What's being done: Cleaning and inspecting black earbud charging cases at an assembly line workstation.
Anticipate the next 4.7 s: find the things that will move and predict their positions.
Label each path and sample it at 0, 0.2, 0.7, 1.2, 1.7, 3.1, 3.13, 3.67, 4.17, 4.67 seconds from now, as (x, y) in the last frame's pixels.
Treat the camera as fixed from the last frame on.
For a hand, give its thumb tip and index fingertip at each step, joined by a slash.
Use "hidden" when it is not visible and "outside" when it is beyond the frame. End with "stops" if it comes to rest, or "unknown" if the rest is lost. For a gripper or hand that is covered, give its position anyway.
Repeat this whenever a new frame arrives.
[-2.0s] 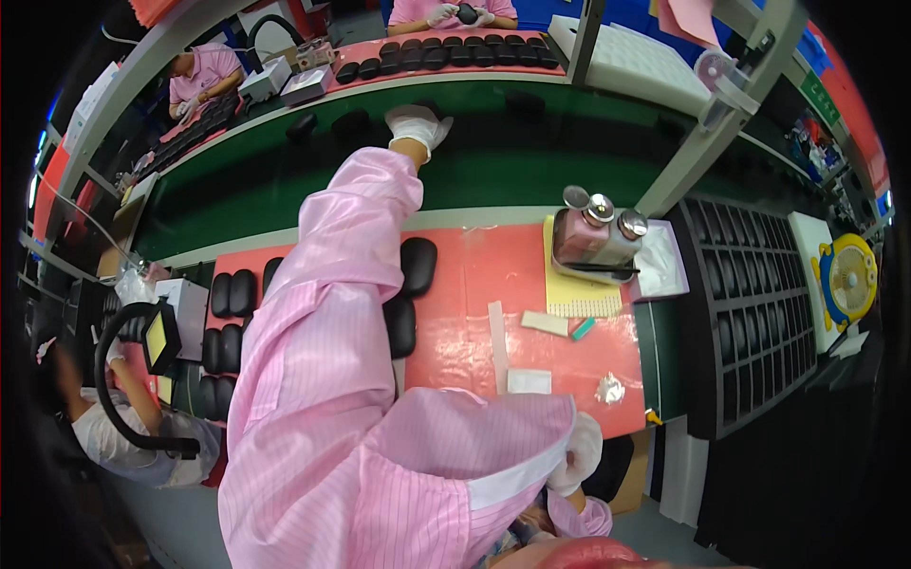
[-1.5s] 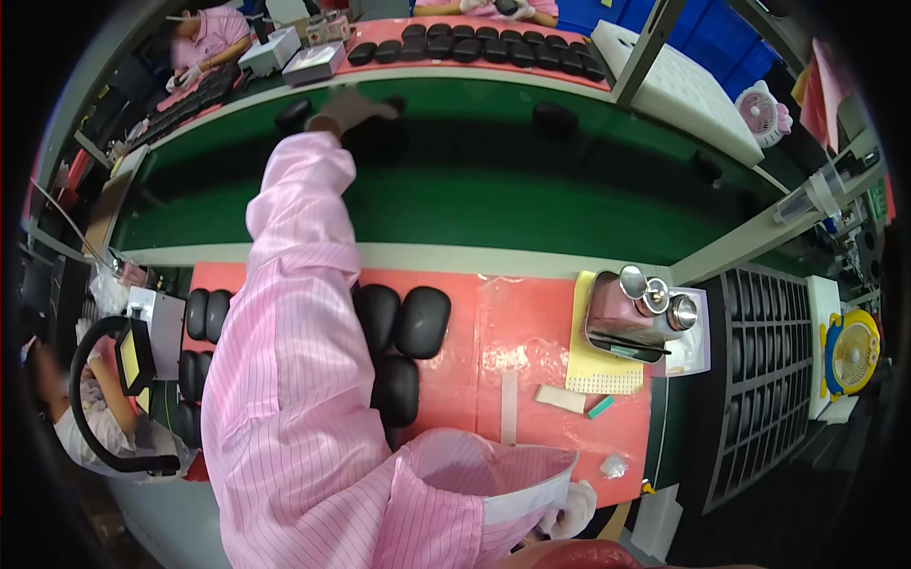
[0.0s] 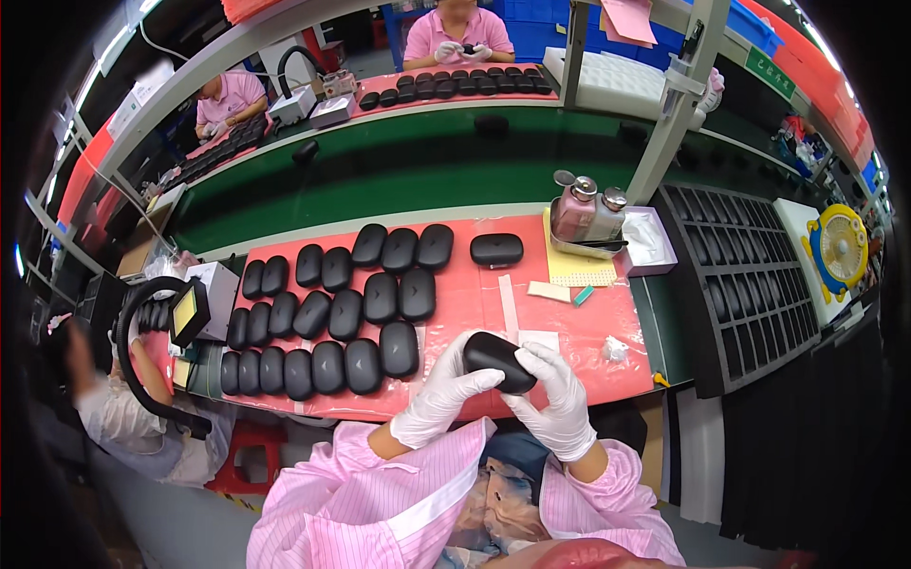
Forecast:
black earbud charging case: (500, 361) (502, 371) (511, 389) (507, 378) (503, 379) (241, 427) (242, 429) (259, 460) (429, 400) (437, 392)
left hand: (502, 377)/(502, 344) (510, 386)/(502, 347) (497, 361)/(547, 386) (513, 395)/(515, 359) (508, 409)/(511, 364) (213, 431)/(224, 421) (216, 426)/(230, 414) (213, 452)/(278, 420) (390, 370)/(474, 363) (421, 374)/(480, 365)
right hand: (507, 397)/(524, 352) (506, 406)/(521, 355) (525, 421)/(522, 363) (521, 409)/(525, 366) (548, 396)/(570, 354) (548, 350)/(535, 336) (559, 351)/(548, 336) (565, 339)/(564, 322) (579, 340)/(579, 333) (534, 354)/(546, 324)

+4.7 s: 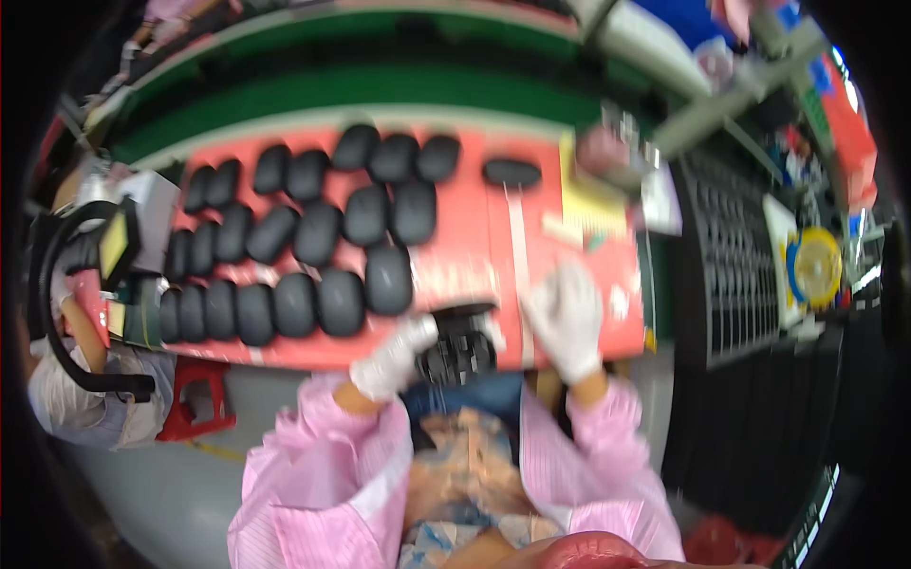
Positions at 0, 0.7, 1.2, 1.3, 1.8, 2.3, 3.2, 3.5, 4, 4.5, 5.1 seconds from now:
black earbud charging case: (457, 349) (451, 312) (449, 350) (451, 342) (443, 347) (450, 351) (467, 346) (464, 342) (468, 336) (471, 352) (473, 348)
white cleaning cloth: (541, 302) (626, 129) (494, 327) (502, 327) (486, 296) (505, 319) (510, 334) (481, 325) (536, 311) (483, 357) (528, 328)
left hand: (433, 323)/(489, 308) (389, 278)/(463, 245) (319, 340)/(487, 251) (403, 318)/(466, 253) (367, 323)/(438, 260) (380, 319)/(447, 262) (404, 299)/(474, 269) (396, 299)/(435, 270) (391, 306)/(448, 253) (382, 332)/(423, 305) (402, 318)/(433, 287)
right hand: (537, 295)/(557, 265) (640, 139)/(637, 126) (528, 325)/(493, 322) (529, 335)/(500, 332) (529, 304)/(504, 299) (529, 324)/(509, 313) (532, 342)/(517, 335) (505, 342)/(478, 335) (543, 332)/(533, 328) (514, 355)/(495, 350) (545, 338)/(524, 331)

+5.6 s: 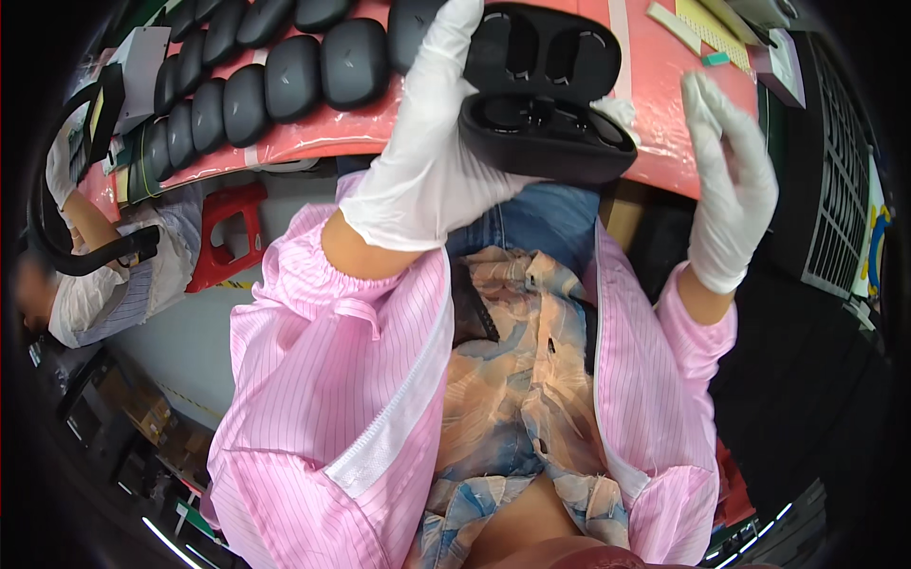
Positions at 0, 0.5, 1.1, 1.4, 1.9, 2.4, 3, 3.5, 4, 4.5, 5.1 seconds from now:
black earbud charging case: (545, 114) (578, 138) (587, 108) (584, 129) (603, 118) (620, 131) (586, 97) (577, 106) (575, 129) (564, 135) (562, 113)
white cleaning cloth: (692, 94) (691, 78) (697, 99) (653, 104) (639, 148) (652, 127) (668, 101) (647, 116) (621, 64) (589, 109) (595, 193)
left hand: outside/(589, 64) (518, 5)/(630, 85) (556, 43)/(605, 73) (554, 73)/(604, 103) (599, 149)/(600, 22) (614, 143)/(619, 12) (609, 125)/(590, 69) outside/(601, 72) (509, 35)/(599, 86) (521, 54)/(599, 93) (516, 31)/(589, 76)
right hand: (695, 123)/(696, 91) (682, 108)/(679, 80) (685, 121)/(684, 95) (650, 137)/(646, 104) (660, 128)/(635, 95) (621, 149)/(612, 112) (663, 114)/(664, 77) (660, 135)/(643, 96) (656, 112)/(632, 64) (617, 152)/(583, 120) (629, 200)/(605, 172)

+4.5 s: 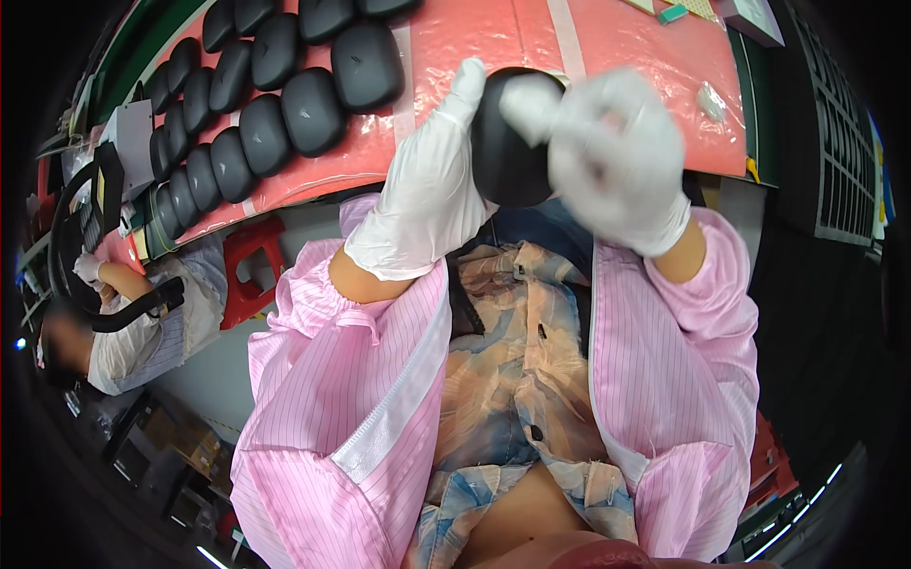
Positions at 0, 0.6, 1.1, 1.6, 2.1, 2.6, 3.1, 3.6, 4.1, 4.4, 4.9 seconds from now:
black earbud charging case: (517, 137) (510, 114) (503, 115) (478, 77) (495, 95) (472, 64) (492, 70) (460, 98) (465, 90) (473, 97) (455, 89)
white cleaning cloth: (530, 107) (558, 189) (624, 57) hidden (562, 134) (505, 153) (580, 131) (477, 180) (502, 153) (499, 96) (487, 173)
left hand: (456, 68)/(543, 86) (442, 48)/(531, 69) (454, 56)/(533, 73) (418, 23)/(510, 23) (421, 29)/(524, 37) (380, 26)/(484, 12) (398, 23)/(479, 18) (402, 34)/(502, 54) (396, 31)/(527, 7) (388, 30)/(531, 19) (385, 26)/(517, 3)
right hand: (572, 143)/(522, 121) (599, 187)/(561, 166) (629, 70)/(629, 53) unknown

